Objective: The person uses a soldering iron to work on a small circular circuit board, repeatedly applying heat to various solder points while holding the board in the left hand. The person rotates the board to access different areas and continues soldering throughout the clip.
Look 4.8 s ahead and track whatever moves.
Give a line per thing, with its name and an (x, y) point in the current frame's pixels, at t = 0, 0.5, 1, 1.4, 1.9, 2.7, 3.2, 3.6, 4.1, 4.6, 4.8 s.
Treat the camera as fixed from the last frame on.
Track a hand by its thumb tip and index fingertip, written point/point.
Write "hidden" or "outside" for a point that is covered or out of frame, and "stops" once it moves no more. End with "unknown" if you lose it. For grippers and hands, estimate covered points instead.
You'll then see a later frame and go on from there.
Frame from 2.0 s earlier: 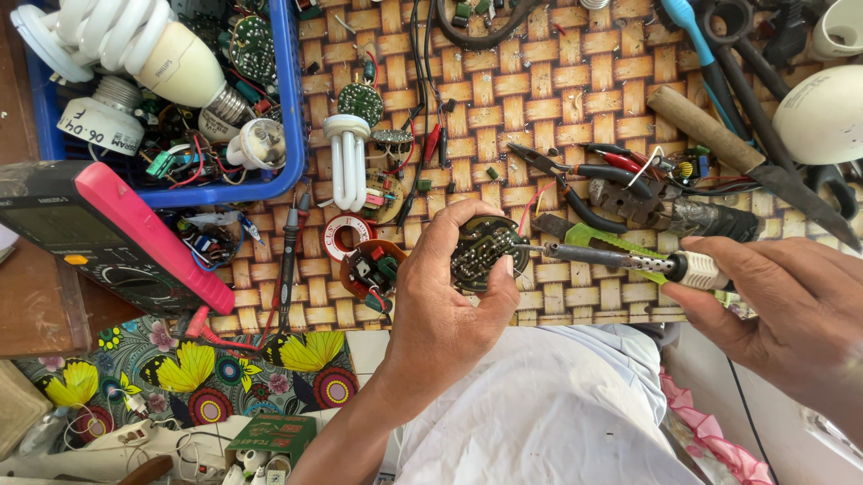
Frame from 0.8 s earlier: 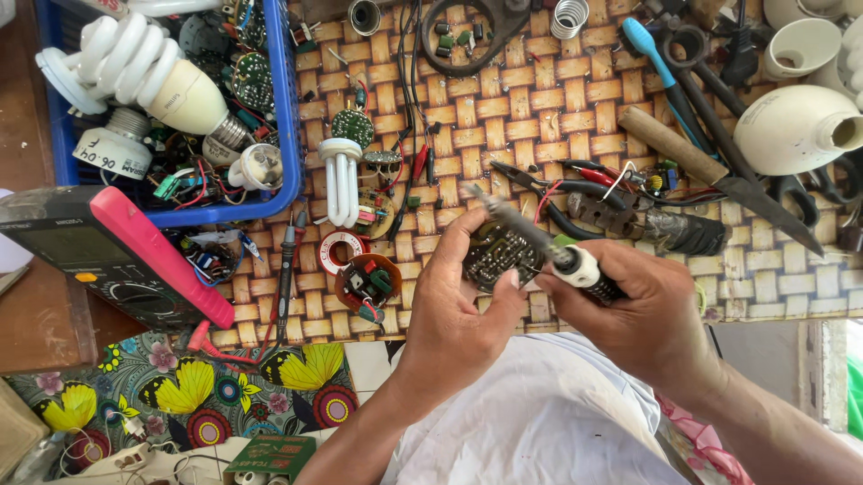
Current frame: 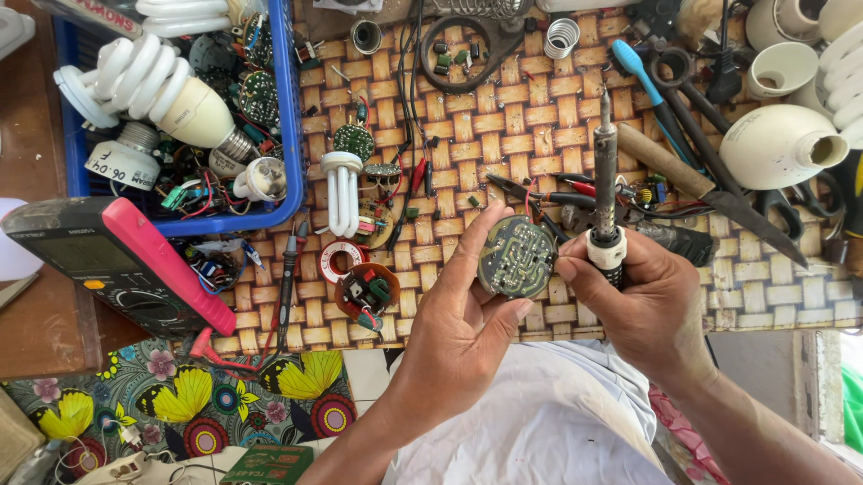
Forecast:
round circuit board: (516, 257) (518, 270) (518, 277) (509, 272) (503, 268) (498, 299) (482, 284) (489, 284) (492, 274) (520, 270) (525, 263)
soldering iron with white collar: (605, 226) (609, 227) (607, 228) (603, 236) (588, 226) (569, 233) (583, 230) (559, 245) (577, 233) (613, 225) (631, 223)
left hand: (527, 303)/(495, 210) (546, 315)/(496, 233) (543, 331)/(493, 239) (506, 317)/(470, 247) (496, 308)/(476, 238) (528, 330)/(484, 259) (518, 300)/(473, 247) (526, 289)/(479, 247) (517, 299)/(476, 234) (504, 295)/(508, 257) (526, 297)/(511, 270)
right hand: (562, 263)/(569, 263) (566, 263)/(571, 268) (564, 264)/(570, 266) (560, 272)/(567, 277) (545, 263)/(555, 271) (536, 281)/(548, 285) (539, 277)/(545, 268) (526, 287)/(537, 286) (532, 273)/(546, 278) (550, 263)/(558, 266) (564, 259)/(574, 257)

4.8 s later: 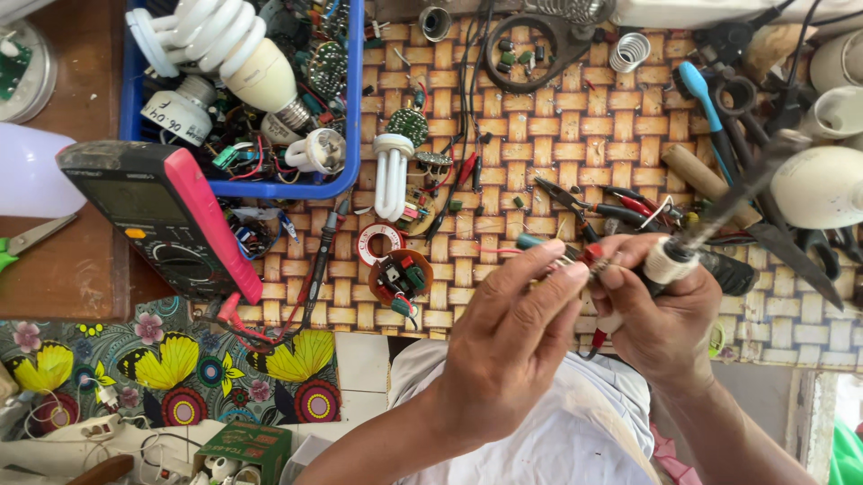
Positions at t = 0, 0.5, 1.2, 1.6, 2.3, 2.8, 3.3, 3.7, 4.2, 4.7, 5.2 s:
round circuit board: (577, 268) (593, 296) (586, 290) (577, 269) (582, 253) (563, 247) (572, 268) (572, 275) (568, 266) stops
soldering iron with white collar: (686, 242) (724, 253) (723, 253) (715, 247) (697, 250) (692, 246) (688, 244) (687, 243) (681, 244) (686, 249) (680, 253)
left hand: (580, 301)/(577, 270) (585, 328)/(541, 288) (568, 323)/(542, 295) (555, 308)/(535, 266) (567, 296)/(540, 240) (539, 278)/(523, 227) (555, 299)/(544, 253) (554, 304)/(538, 272) (546, 293)/(526, 244) (548, 297)/(534, 251) (542, 290)/(537, 242)
right hand: (611, 269)/(620, 269) (636, 282)/(649, 274) (630, 281)/(643, 277) (621, 269)/(636, 276) (610, 264)/(623, 272) (610, 259)/(615, 265) (609, 257)/(614, 265) (609, 258)/(615, 265) (605, 260)/(610, 268) (607, 265)/(613, 271) (605, 270)/(612, 273)

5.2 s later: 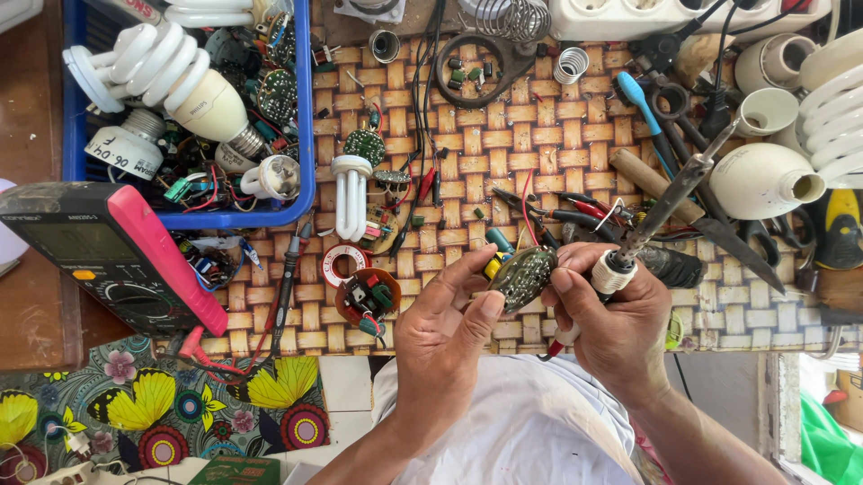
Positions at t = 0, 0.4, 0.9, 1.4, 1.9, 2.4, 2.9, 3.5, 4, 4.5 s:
round circuit board: (522, 278) (514, 274) (507, 275) (511, 288) (505, 293) (504, 287) (505, 287) (490, 283) (467, 282) (466, 286)
soldering iron with white collar: (626, 253) (622, 255) (613, 268) (589, 282) (585, 289) (562, 291) (559, 284) (557, 290) (582, 307) (573, 311)
left hand: (496, 300)/(491, 252) (501, 296)/(490, 245) (497, 294)/(482, 245) (501, 315)/(498, 267) (496, 313)/(494, 268) (498, 304)/(489, 257) (497, 299)/(496, 260) (482, 286)/(473, 254) (466, 284)/(456, 251) (465, 289)/(456, 257)
right hand: (560, 275)/(566, 277) (555, 275)/(564, 281) (547, 281)/(557, 283) (529, 300)/(537, 303) (524, 310)/(538, 305) (516, 310)/(527, 308) (511, 303)/(525, 305) (548, 320)/(542, 286) (595, 328)/(603, 289) (584, 325)/(590, 297)

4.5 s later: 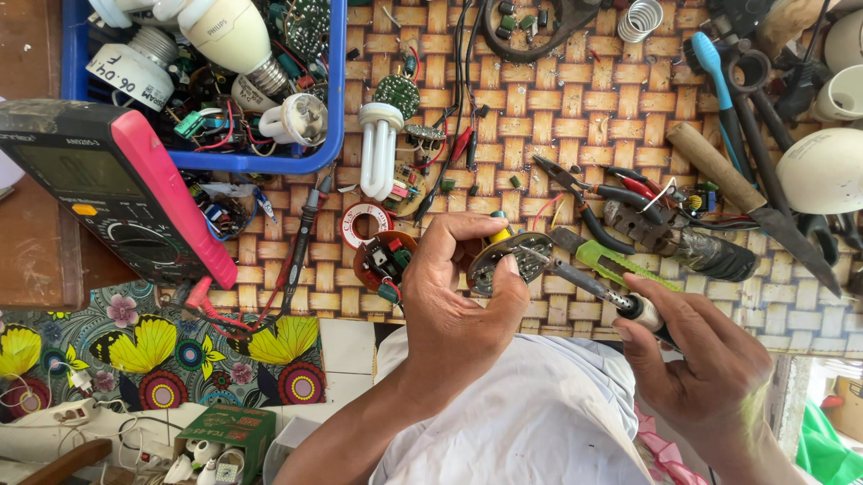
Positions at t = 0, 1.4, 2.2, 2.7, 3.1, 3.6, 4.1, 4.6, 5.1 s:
round circuit board: (510, 263) (506, 264) (508, 261) (511, 260) (513, 263) (518, 262) (528, 266) stops
soldering iron with white collar: (616, 299) (622, 296) (626, 292) (633, 292) (639, 293) (641, 293) (658, 295) (665, 298) (667, 298)
left hand: (508, 266)/(501, 229) (501, 263)/(500, 231) (503, 256)/(504, 225) (511, 261)/(506, 225) (513, 267)/(511, 228) (516, 269)/(515, 227) (528, 271)/(533, 233) (526, 273)/(537, 238) (525, 274)/(538, 241)
right hand: (627, 315)/(637, 285) (625, 311)/(648, 280) (623, 306)/(654, 281) (628, 308)/(661, 280) (634, 310)/(667, 281) (637, 308)/(670, 280) (646, 307)/(686, 278) (656, 306)/(693, 284) (658, 307)/(698, 280)

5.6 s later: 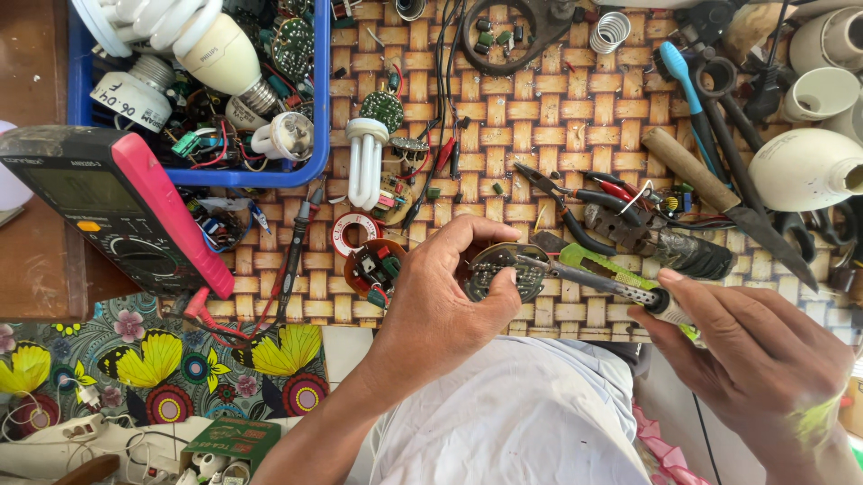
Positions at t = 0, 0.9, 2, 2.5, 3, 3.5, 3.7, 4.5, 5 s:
round circuit board: (506, 272) (529, 254) (538, 251) (537, 250) (537, 254) (536, 253) (529, 250) (533, 250) (519, 247)
soldering iron with white collar: (639, 295) (571, 273) (628, 253) (605, 265) (589, 270) (596, 272) (601, 275) (597, 264) (580, 279)
left hand: (505, 278)/(518, 245) (527, 261)/(511, 223) (525, 290)/(502, 228) (529, 286)/(499, 231) (534, 275)/(507, 233) (529, 272)/(506, 231) (524, 268)/(499, 227) (528, 266)/(512, 227) (518, 257)/(502, 217)
right hand: (632, 307)/(665, 278) (550, 284)/(573, 275) (577, 274)/(585, 278) (557, 282)/(569, 285) (542, 285)/(556, 286) (542, 279)/(550, 283) (544, 280)/(554, 282) (545, 276)/(550, 278) (560, 309)/(558, 269)

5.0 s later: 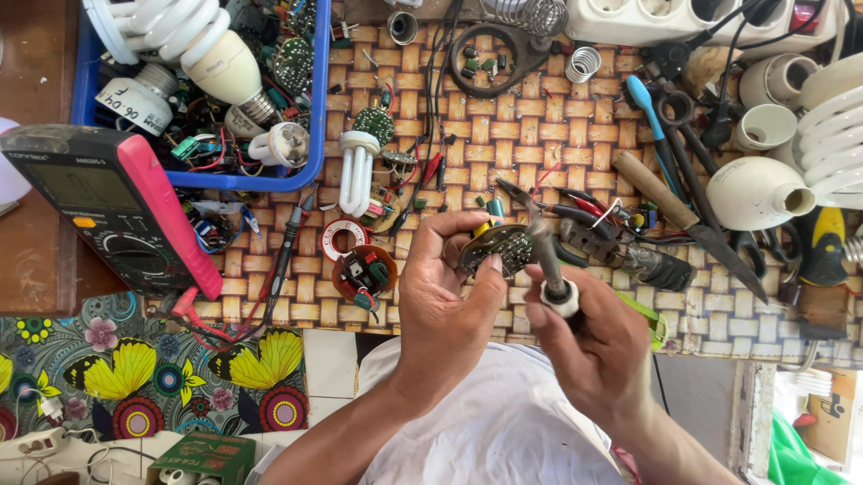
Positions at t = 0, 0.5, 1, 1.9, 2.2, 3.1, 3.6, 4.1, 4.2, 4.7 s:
round circuit board: (498, 249) (465, 248) (485, 247) (468, 234) (470, 237) (475, 249) stops
soldering iron with white collar: (553, 280) (596, 286) (539, 268) (579, 281) (595, 281) (599, 280) (598, 283) (600, 277) stops
left hand: (496, 258)/(483, 221) (463, 259)/(456, 219) (486, 256)/(476, 218) (464, 247)/(452, 207) (469, 251)/(459, 209) (468, 264)/(471, 223) (467, 271)/(469, 227) (464, 267)/(471, 227) stops
right hand: (534, 307)/(534, 272) (591, 311)/(615, 264) (510, 281)/(529, 269) (594, 312)/(600, 261) (606, 301)/(616, 257) (602, 290)/(615, 256) (604, 290)/(612, 253) (602, 293)/(616, 252) (601, 292)/(619, 251) (607, 297)/(625, 251)

